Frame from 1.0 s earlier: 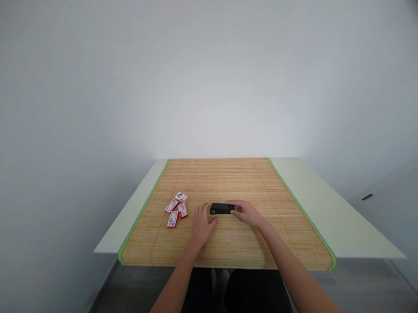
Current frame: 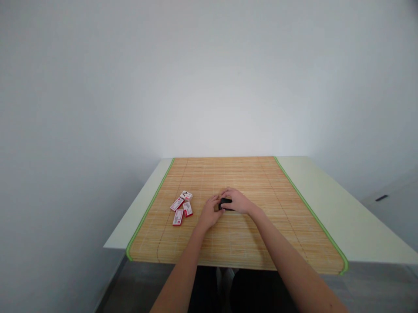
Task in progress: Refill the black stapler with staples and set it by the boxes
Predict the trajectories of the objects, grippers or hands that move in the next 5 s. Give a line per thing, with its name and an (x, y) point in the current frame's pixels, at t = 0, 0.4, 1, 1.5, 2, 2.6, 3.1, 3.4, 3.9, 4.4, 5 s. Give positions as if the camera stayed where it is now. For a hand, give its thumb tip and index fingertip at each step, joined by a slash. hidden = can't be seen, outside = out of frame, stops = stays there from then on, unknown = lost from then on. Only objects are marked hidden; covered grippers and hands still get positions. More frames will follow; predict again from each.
black stapler: (226, 204) (236, 205) stops
red and white staple box: (187, 209) (187, 209) (187, 209) (191, 210) (195, 212) (231, 224) (232, 224) (232, 223) (232, 224) (234, 225) (223, 225)
left hand: (224, 211)/(225, 202) (223, 211)/(224, 204) (222, 211)/(222, 204) (201, 209)/(195, 202) (198, 213)/(193, 211) (231, 231)/(229, 216) (227, 231)/(225, 220) (228, 230)/(226, 220) (228, 231)/(226, 221) (222, 232)/(221, 222) (221, 232)/(220, 221)
right hand: (221, 206)/(221, 202) (251, 199)/(249, 192) (262, 207)/(260, 199) (260, 210)/(263, 196) (262, 209)/(265, 196) (254, 219)/(256, 218) (240, 230)/(242, 230) (242, 231)/(244, 228) (241, 229)/(238, 221) (246, 229)/(243, 220) (229, 226)/(226, 226)

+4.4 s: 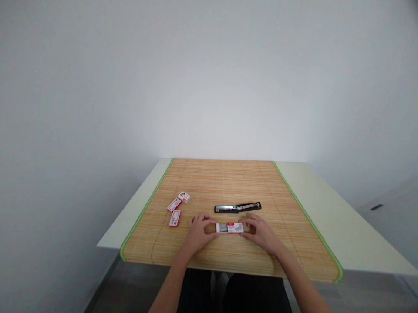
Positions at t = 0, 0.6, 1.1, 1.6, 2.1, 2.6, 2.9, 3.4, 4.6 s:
red and white staple box: (231, 228) (220, 228) (219, 228) (226, 229) stops
right hand: (243, 233)/(240, 224) (226, 229)/(223, 229) (223, 230)/(222, 229) (235, 226)/(236, 226) (236, 230)/(238, 230) (235, 229)/(237, 227) (236, 232)/(236, 231) (237, 230)/(236, 229) (232, 231)/(233, 230)

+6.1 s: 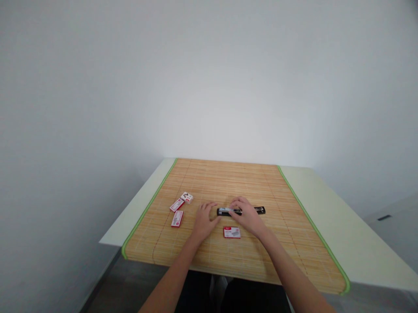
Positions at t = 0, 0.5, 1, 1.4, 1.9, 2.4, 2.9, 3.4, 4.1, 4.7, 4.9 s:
black stapler: (240, 211) (239, 211) (239, 211) (238, 210) (238, 211) (241, 212) (240, 213) (228, 212) (231, 213) (235, 213) (238, 215)
red and white staple box: (232, 232) (232, 232) (232, 232) (232, 232) (232, 232) (232, 232) (232, 232) (232, 232) (232, 232) (221, 227) (219, 225)
left hand: (219, 217)/(218, 205) (220, 217)/(220, 209) (220, 217)/(220, 209) (220, 217)/(220, 209) (220, 217)/(221, 209) (220, 218)/(221, 210) (221, 218)/(222, 210) (221, 219)/(222, 209) (218, 223)/(222, 216) (223, 236)/(223, 220) (225, 235)/(221, 216)
right hand: (231, 211)/(230, 209) (226, 212)/(226, 210) (227, 212)/(226, 209) (229, 213)/(228, 209) (229, 215)/(226, 213) (262, 217)/(260, 205) (255, 211)/(253, 204) (226, 216)/(222, 209) (242, 219)/(239, 209) (245, 222)/(244, 213) (246, 226)/(245, 217)

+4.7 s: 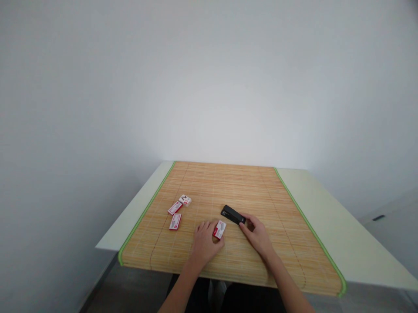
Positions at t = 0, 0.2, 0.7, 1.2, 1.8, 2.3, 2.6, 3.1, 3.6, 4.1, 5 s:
black stapler: (233, 215) (236, 217) (238, 224) (237, 226) stops
red and white staple box: (219, 230) (217, 228) (219, 230) (225, 231) (227, 235) (228, 235) (228, 235) (228, 235) (228, 235) hidden hidden
red and white staple box: (175, 222) (175, 222) (175, 222) (175, 222) (175, 222) (175, 222) (176, 217) (189, 228) (193, 228) (227, 232) (230, 234)
left hand: (221, 238)/(221, 222) (223, 238)/(219, 218) (222, 241)/(218, 223) (230, 243)/(225, 223) (233, 248)/(228, 228) (233, 251)/(228, 225) (196, 225)/(191, 217) (184, 226)/(190, 219) (194, 236)/(194, 220) (230, 243)/(229, 224) (198, 216)/(195, 207)
right hand: (243, 224)/(241, 215) (243, 228)/(242, 219) (239, 238)/(241, 226) (240, 241)/(240, 231) (239, 245)/(239, 235) (240, 246)/(239, 234) (241, 246)/(240, 232) (241, 246)/(241, 232) (241, 246)/(240, 232) (241, 246)/(240, 232) (241, 246)/(240, 235)

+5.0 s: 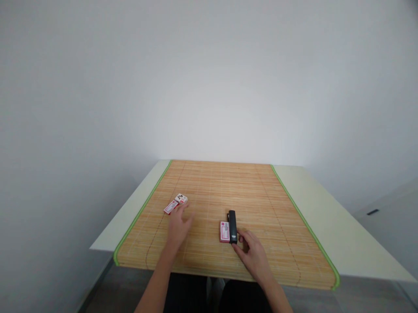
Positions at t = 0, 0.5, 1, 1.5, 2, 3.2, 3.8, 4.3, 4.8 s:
red and white staple box: (171, 207) (183, 216) (202, 220) (222, 229) stops
small white printed staple box: (182, 198) (182, 198) (182, 198) (182, 198) (182, 198) (189, 212) (195, 214) (211, 214) (223, 214)
left hand: (194, 215)/(191, 206) (186, 221)/(181, 207) (205, 229)/(202, 214) (227, 243)/(222, 222) (230, 248)/(224, 218) (184, 209)/(182, 213) (195, 221)/(197, 208) (211, 213)/(213, 209) (220, 216)/(222, 211)

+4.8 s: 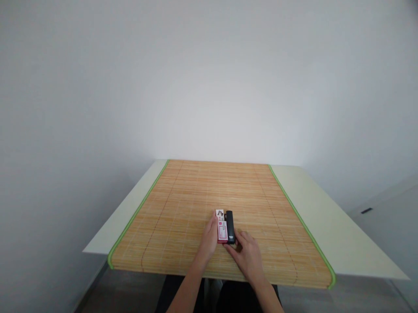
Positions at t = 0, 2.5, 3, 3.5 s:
black stapler: (231, 227) (277, 223) stops
red and white staple box: (223, 230) (270, 226) stops
small white printed staple box: (220, 215) (264, 211) stops
right hand: (227, 244)/(231, 231) (276, 239)/(276, 221) stops

